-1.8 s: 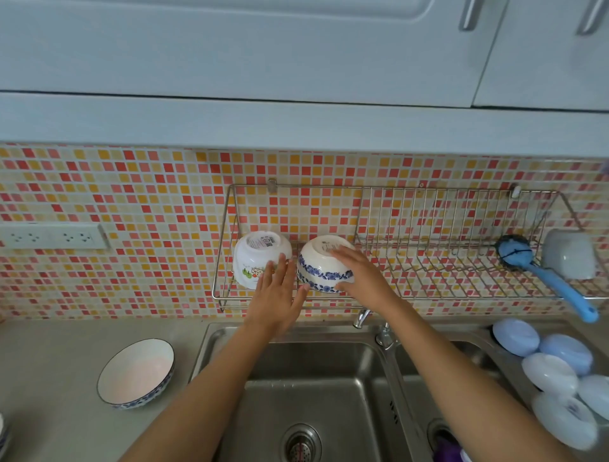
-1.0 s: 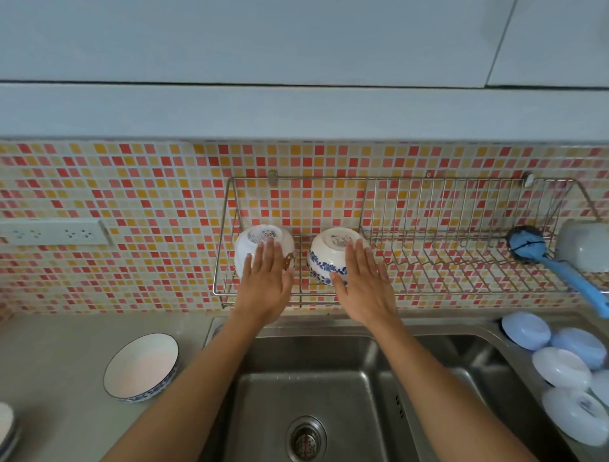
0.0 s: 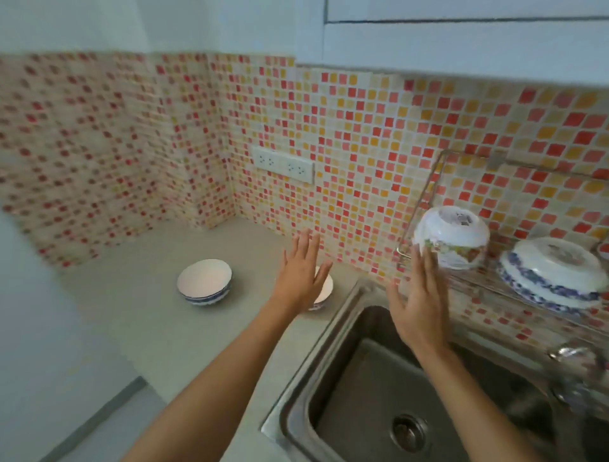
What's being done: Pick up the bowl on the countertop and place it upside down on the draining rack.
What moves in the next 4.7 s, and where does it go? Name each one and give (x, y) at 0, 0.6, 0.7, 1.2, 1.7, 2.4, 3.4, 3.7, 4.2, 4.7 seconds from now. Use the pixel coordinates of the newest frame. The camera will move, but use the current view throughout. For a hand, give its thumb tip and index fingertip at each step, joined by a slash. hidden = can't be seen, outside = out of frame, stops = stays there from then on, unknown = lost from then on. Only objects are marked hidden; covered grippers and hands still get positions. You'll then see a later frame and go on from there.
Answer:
white bowl with dark blue geometric band: (205, 282) (205, 282) (205, 282) (212, 296) (300, 325) (442, 448) (452, 427) (455, 435) (449, 444) (434, 405)
left hand: (329, 259)/(316, 230) (175, 276)/(164, 265) (174, 274)/(163, 266) (177, 275)/(184, 277) (268, 295)/(279, 299) (359, 432)/(359, 416) (357, 440)/(348, 412) (359, 439)/(350, 410) (354, 447)/(349, 416) (359, 388)/(354, 359)
right hand: (387, 278)/(417, 246) (207, 285)/(232, 271) (204, 282)/(231, 280) (215, 304)/(220, 293) (298, 332)/(297, 326) outside (444, 460)/(482, 426) outside/(478, 432) outside/(480, 447) (451, 427)/(454, 424)

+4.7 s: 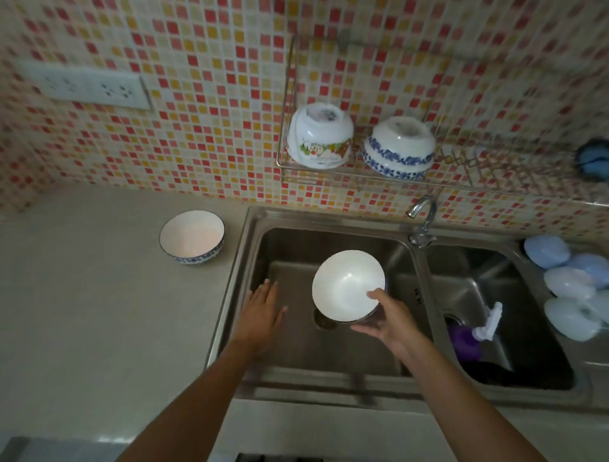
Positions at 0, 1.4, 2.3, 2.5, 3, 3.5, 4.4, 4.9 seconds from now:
white bowl with dark blue geometric band: (348, 286) (373, 80) (320, 132) stops
left hand: (287, 302)/(274, 280) (304, 179)/(297, 145) (302, 179)/(296, 144) (302, 180)/(295, 144) (336, 148)/(329, 113) (337, 151)/(329, 117) (241, 227)/(234, 200) (168, 237)/(153, 227)
right hand: (364, 296)/(365, 292) (359, 109)/(401, 64) (338, 161)/(335, 107) (339, 162)/(332, 109) (395, 158)/(408, 135) (391, 155)/(410, 131) (331, 208)/(349, 187) (197, 234)/(228, 236)

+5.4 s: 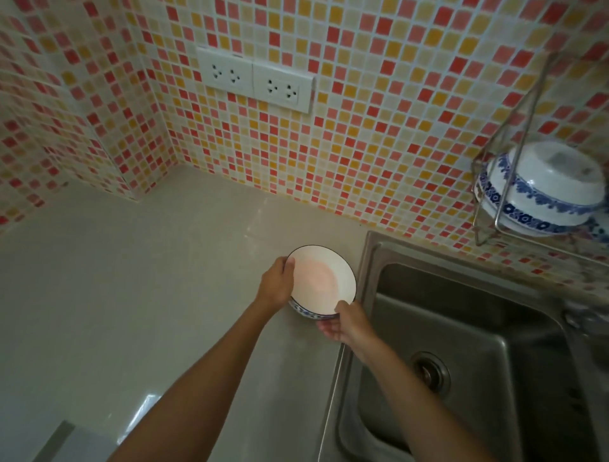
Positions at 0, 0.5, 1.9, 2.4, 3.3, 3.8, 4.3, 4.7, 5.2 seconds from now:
white bowl with blue floral bands: (320, 282) (431, 360) (526, 430) (506, 419) (539, 417) outside outside outside outside
left hand: (291, 260)/(292, 262) (400, 328)/(402, 327) (439, 437)/(410, 399) (436, 437)/(407, 401) (451, 401)/(438, 364) outside outside outside outside
right hand: (339, 312)/(331, 307) (456, 383)/(443, 371) (533, 459)/(552, 432) outside/(542, 418) (576, 443)/(568, 432) outside outside outside outside

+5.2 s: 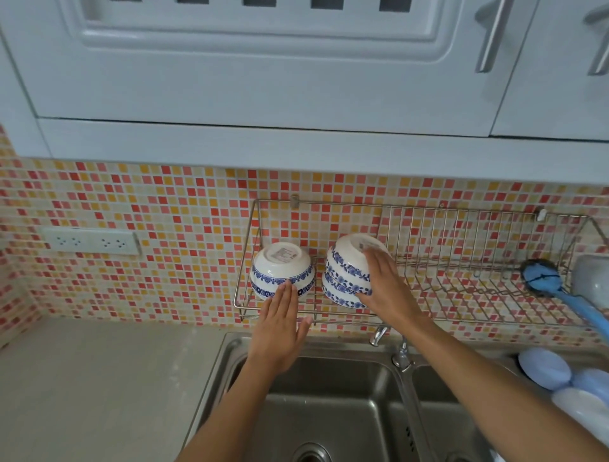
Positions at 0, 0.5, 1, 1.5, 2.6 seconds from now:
left hand: (312, 316)/(295, 282) (311, 316)/(293, 283) (312, 317)/(294, 283) (305, 295)/(288, 262) (282, 304)/(267, 269)
right hand: (357, 292)/(368, 246) (353, 298)/(357, 251) (349, 298)/(351, 256) (342, 297)/(355, 259) (341, 305)/(363, 273)

